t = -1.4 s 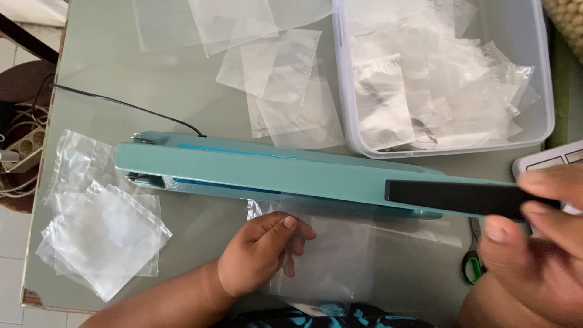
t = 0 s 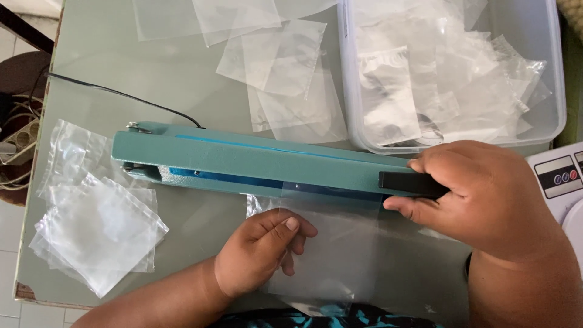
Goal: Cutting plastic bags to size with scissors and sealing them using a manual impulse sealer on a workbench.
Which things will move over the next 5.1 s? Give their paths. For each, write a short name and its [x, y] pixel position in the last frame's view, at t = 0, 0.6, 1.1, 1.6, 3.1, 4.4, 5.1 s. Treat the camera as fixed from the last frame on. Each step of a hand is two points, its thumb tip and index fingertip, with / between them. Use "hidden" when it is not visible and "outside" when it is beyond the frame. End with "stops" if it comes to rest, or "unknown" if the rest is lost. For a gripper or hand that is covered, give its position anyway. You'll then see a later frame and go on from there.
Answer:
left hand: [293, 220]/[311, 234] [295, 222]/[311, 233] [296, 223]/[312, 231] [297, 223]/[313, 233] [286, 238]/[316, 213] [265, 244]/[319, 210] [262, 242]/[317, 206]
right hand: [392, 207]/[421, 170] [394, 204]/[420, 170] [393, 203]/[420, 171] [393, 203]/[421, 172] [391, 201]/[412, 172] [388, 200]/[408, 170] [393, 201]/[410, 187]

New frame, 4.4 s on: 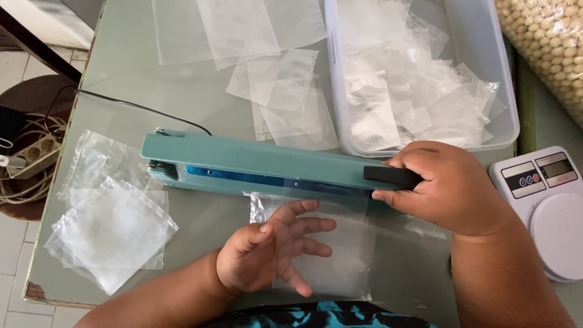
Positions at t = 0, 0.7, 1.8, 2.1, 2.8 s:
teal impulse sealer with black handle: [282, 167] [284, 167] [302, 166] stops
left hand: [271, 231]/[317, 207] [269, 229]/[315, 202] [288, 226]/[321, 205] [293, 214]/[326, 215] [292, 217]/[324, 221]
right hand: [377, 195]/[393, 169] [381, 195]/[396, 183] [434, 175]/[506, 149] [567, 219]/[570, 188] [361, 201]/[385, 232]

